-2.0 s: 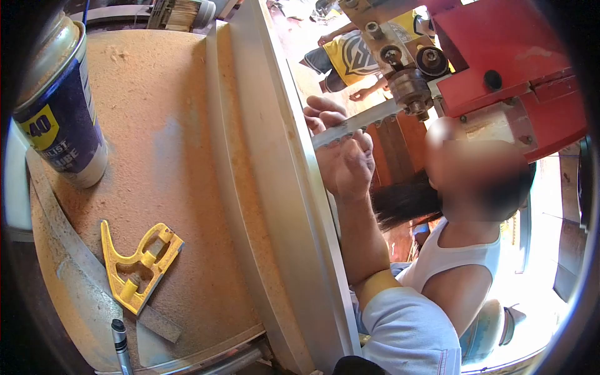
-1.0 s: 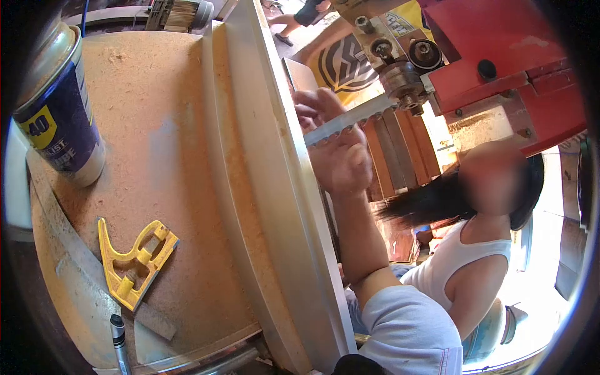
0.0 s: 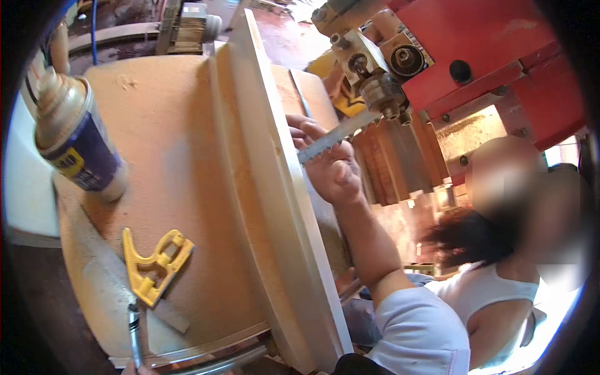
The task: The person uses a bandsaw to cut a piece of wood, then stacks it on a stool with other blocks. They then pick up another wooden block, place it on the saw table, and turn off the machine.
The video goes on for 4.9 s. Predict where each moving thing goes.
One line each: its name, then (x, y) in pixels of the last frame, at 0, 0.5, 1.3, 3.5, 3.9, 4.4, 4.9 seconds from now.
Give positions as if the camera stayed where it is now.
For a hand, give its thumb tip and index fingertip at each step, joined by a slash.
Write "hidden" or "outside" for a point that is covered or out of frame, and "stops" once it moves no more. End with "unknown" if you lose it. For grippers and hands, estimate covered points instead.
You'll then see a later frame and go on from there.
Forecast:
toothed steel bandsaw blade: (337, 136) (320, 139) (321, 144) (310, 127) (312, 136) stops
left hand: (138, 365)/(131, 359) (144, 361)/(137, 360) (150, 363)/(139, 359) (145, 362)/(134, 360) (150, 364)/(140, 364) (148, 365)/(140, 363) (145, 366)/(124, 374)
right hand: (342, 170)/(299, 125) (306, 166)/(289, 157) (315, 164)/(302, 149) (295, 176)/(281, 161) (293, 176)/(279, 161) (292, 171)/(280, 153) (290, 172)/(280, 155)

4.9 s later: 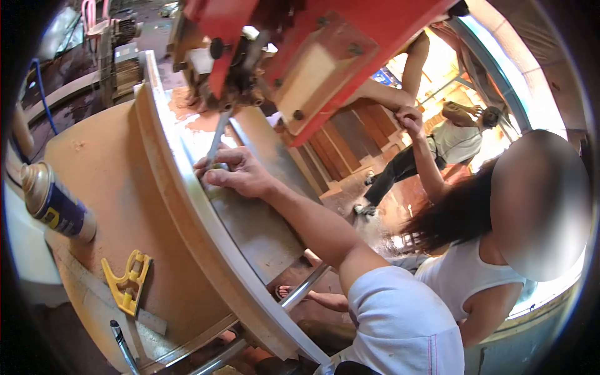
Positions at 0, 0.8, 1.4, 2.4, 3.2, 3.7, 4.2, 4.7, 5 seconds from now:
silver and black marker pen: (126, 351) (131, 91) (142, 88) (141, 95) (136, 99) (127, 111) (129, 302) (121, 336) (113, 329)
left hand: (141, 371)/outside (96, 110)/(96, 120) (113, 106)/(110, 106) (119, 120)/(114, 106) (118, 119)/(115, 103) (98, 143)/(100, 124) (120, 342)/(114, 322) (127, 368)/(122, 357) (122, 360)/(116, 350)
right hand: (207, 179)/(198, 167) (207, 178)/(198, 170) (206, 179)/(199, 169) (206, 178)/(199, 169) (208, 177)/(201, 172) (206, 177)/(200, 169) (207, 179)/(201, 170) (206, 203)/(197, 170) (206, 185)/(198, 163)

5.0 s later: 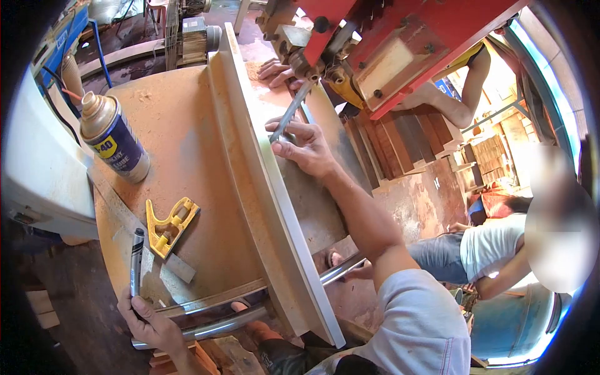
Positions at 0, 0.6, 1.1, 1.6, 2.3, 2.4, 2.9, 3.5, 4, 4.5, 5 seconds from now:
toothed steel bandsaw blade: (292, 110) (289, 112) (292, 110) (296, 105) (314, 100) (310, 101) (295, 104) (306, 103) (295, 105) (298, 105) (302, 103)
left hand: (133, 299)/(131, 289) (135, 291)/(130, 284) (135, 285)/(130, 280) stops
right hand: (272, 150)/(267, 129) (268, 158)/(265, 142) (313, 123)/(289, 89) (309, 112)/(286, 94) (275, 155)/(266, 134) (280, 161)/(268, 118) (307, 107)/(284, 90) (271, 152)/(261, 130) (322, 96)/(287, 84) (291, 124)/(273, 122) (299, 144)/(284, 98)

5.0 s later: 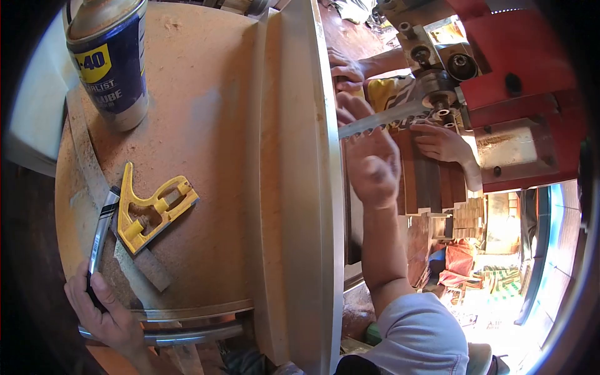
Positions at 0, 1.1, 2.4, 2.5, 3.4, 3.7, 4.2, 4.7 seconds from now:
right hand: (368, 168)/(353, 100) (401, 128)/(374, 89) (347, 150)/(331, 116) (333, 159)/(323, 121) (406, 136)/(384, 99) (402, 133)/(379, 100) (353, 143)/(335, 121) (387, 163)/(358, 99)

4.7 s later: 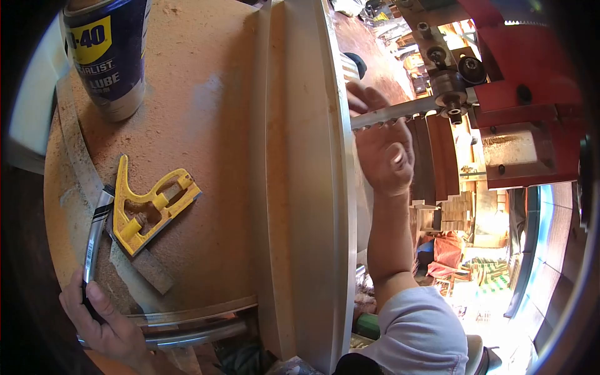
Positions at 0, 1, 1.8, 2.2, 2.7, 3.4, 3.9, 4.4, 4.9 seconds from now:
right hand: (399, 157)/(369, 92) (412, 126)/(382, 93) (328, 168)/(323, 122) (395, 123)/(368, 89) (377, 121)/(360, 101) (324, 170)/(330, 114) (411, 121)/(382, 95) (369, 126)/(352, 106) (358, 182)/(348, 102)

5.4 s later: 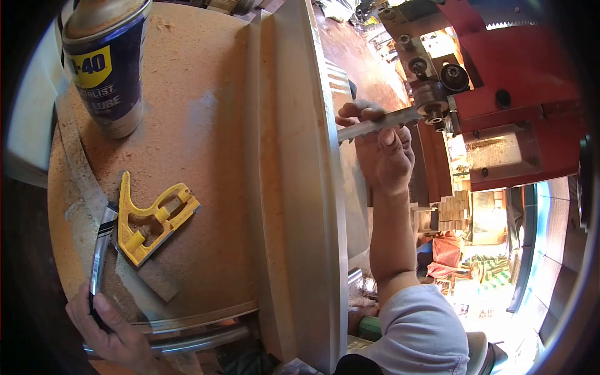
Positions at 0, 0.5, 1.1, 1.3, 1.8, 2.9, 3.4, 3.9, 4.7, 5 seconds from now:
right hand: (394, 138)/(366, 111) (342, 150)/(328, 132) (384, 140)/(369, 101) (379, 125)/(361, 110) (319, 148)/(309, 136) (370, 135)/(351, 117) (350, 168)/(341, 103) (393, 134)/(369, 108) (340, 165)/(331, 118) (394, 129)/(372, 103)

